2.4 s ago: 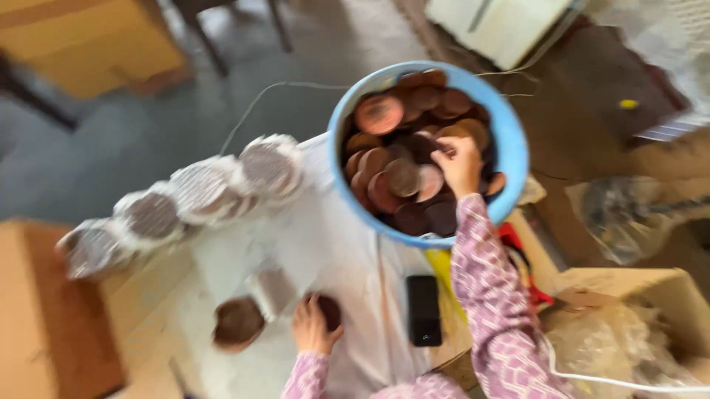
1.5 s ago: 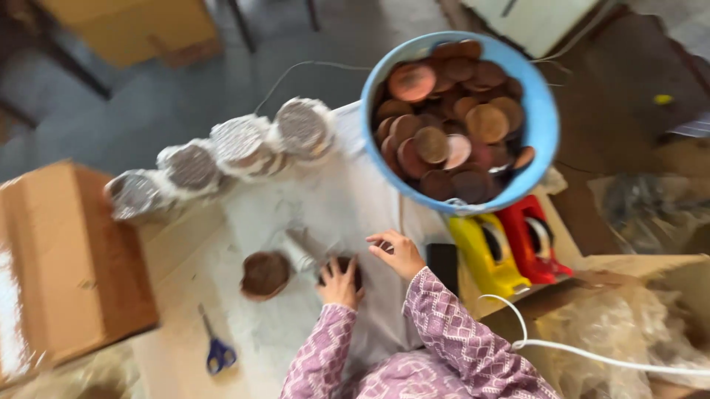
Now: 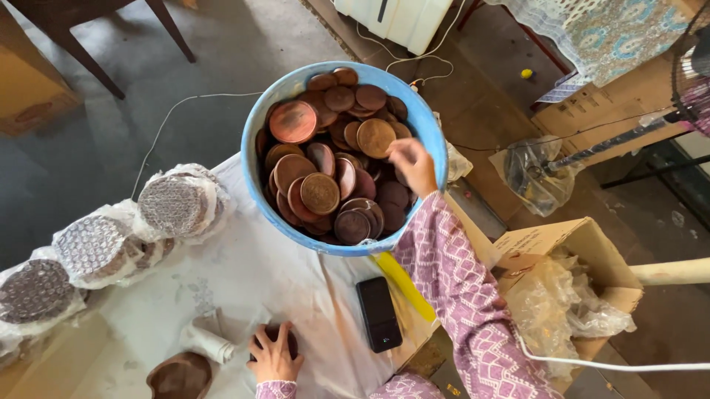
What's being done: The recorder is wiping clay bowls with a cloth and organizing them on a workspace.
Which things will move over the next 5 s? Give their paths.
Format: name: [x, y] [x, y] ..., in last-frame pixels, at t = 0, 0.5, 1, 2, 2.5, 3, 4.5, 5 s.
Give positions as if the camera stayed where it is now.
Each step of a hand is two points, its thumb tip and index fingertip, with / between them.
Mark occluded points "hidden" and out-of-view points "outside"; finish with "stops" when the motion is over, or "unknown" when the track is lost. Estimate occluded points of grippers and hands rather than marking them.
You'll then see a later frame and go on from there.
stack of dark brown round coasters: [275, 342] [275, 342] [275, 342] [271, 342] [256, 364] outside outside outside
left hand: [299, 359]/[287, 324] [301, 361]/[289, 327] [314, 350]/[275, 312] outside outside outside outside outside
right hand: [388, 157]/[388, 148] [381, 174]/[391, 160] [379, 212]/[381, 193] [294, 351]/[258, 331] [279, 369]/[250, 336] outside/[233, 389] outside/[269, 379] [269, 371]/[264, 324]

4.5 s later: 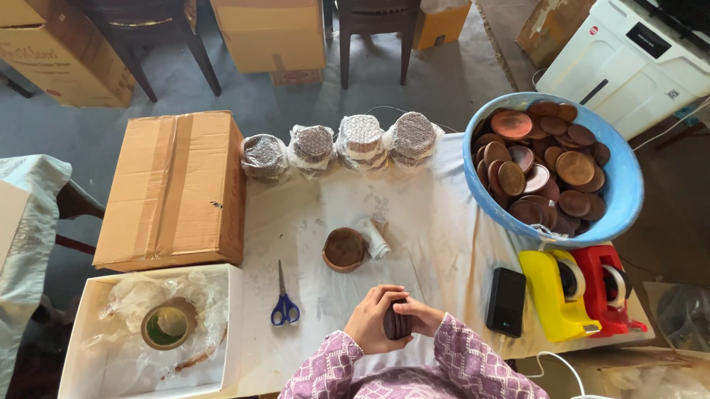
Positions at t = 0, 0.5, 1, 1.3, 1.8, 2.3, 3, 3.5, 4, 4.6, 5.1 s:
stack of dark brown round coasters: [397, 319] [411, 269] [416, 260] [419, 251] [429, 261] stops
white wiping cloth: [374, 238] [374, 238] [374, 238] [374, 238] [374, 238] [380, 221] [376, 299] [463, 232] [413, 261] [416, 262] [393, 266]
left hand: [407, 338]/[404, 295] [407, 313]/[384, 268] [389, 318]/[384, 293] [383, 320]/[380, 298] [383, 321]/[383, 304] [379, 316]/[373, 292] [368, 287]/[363, 285] [356, 292]/[353, 284] [346, 308]/[347, 303] [360, 306]/[362, 301] [350, 262]/[367, 251]
right hand: [398, 304]/[387, 295] [399, 282]/[406, 251] [414, 280]/[414, 243] [417, 271]/[417, 237] [388, 252]/[399, 215] [395, 231]/[392, 223] [395, 284]/[374, 289] [459, 250]/[468, 248] [400, 271]/[414, 243] [412, 273]/[412, 250] [388, 282]/[392, 262]

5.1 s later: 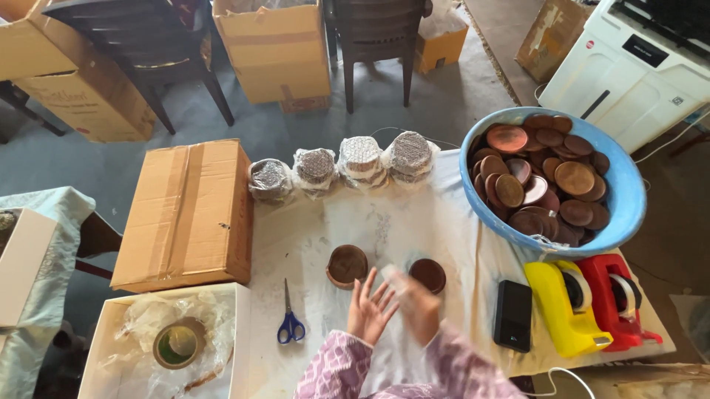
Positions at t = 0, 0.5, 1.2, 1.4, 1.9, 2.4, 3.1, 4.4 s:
white wiping cloth: [397, 284] [362, 300] [379, 304] [403, 283] [403, 297] [374, 289] [400, 288] [394, 269]
left hand: [356, 281]/[374, 270] [353, 273]/[377, 259] [353, 260]/[366, 242] [399, 276]/[386, 244] [368, 264]/[360, 245] [349, 270]/[384, 256] [411, 288]/[385, 252] [415, 298]/[401, 262]
right hand: [393, 300]/[396, 280] [365, 327]/[367, 278] [385, 320]/[382, 276] [418, 271]/[389, 256] [398, 281]/[390, 278] [363, 319]/[366, 280] [407, 284]/[394, 275] [416, 268]/[396, 263]

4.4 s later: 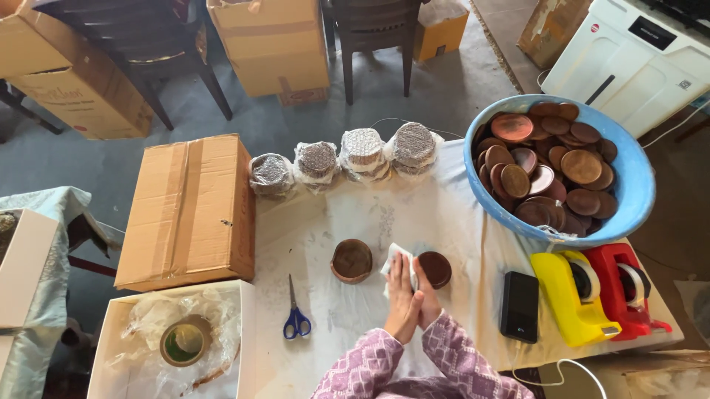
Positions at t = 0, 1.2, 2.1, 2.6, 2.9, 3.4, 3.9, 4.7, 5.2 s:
brown round coaster: hidden hidden [382, 292] [386, 292] [389, 292] [392, 292] [398, 287] stops
white wiping cloth: [396, 264] [394, 266] [407, 275] [393, 263] [411, 276] [401, 270] [390, 263] [417, 270] [377, 294]
left hand: [418, 293]/[403, 258] [381, 277]/[395, 259] [358, 272]/[380, 259] [392, 278]/[392, 258] [424, 285]/[399, 253] [361, 265]/[393, 256] [378, 272]/[389, 255] [384, 270]/[384, 254] [369, 268]/[399, 257]
right hand: [418, 262]/[399, 257] [398, 276]/[397, 243] [397, 280]/[398, 271] [405, 280]/[394, 251] [412, 281]/[398, 270] [399, 278]/[401, 265] [403, 276]/[393, 250] [410, 276]/[408, 273] [376, 312]/[380, 277]

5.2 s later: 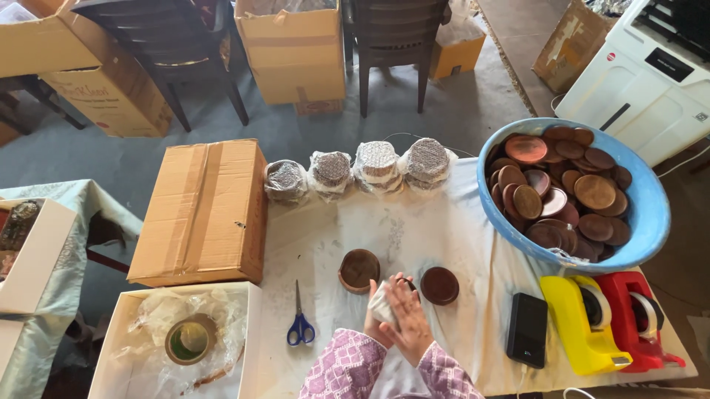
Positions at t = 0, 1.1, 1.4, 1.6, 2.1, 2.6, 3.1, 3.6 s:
white wiping cloth: [382, 304] [416, 283] [385, 302] [396, 285] [424, 296] [422, 281] [389, 288] [407, 294]
left hand: [375, 277]/[404, 268] [381, 280]/[396, 266] [376, 275]/[400, 259] [377, 278]/[401, 263] [434, 308]/[413, 265] [394, 280]/[410, 267] [369, 273]/[402, 262] [390, 287]/[392, 275]
right hand: [379, 322]/[385, 287] [411, 288]/[413, 277] [384, 314]/[387, 281] [396, 297]/[398, 263] [430, 292]/[407, 287] [413, 285]/[413, 277] [388, 306]/[390, 274] [396, 301]/[403, 284]

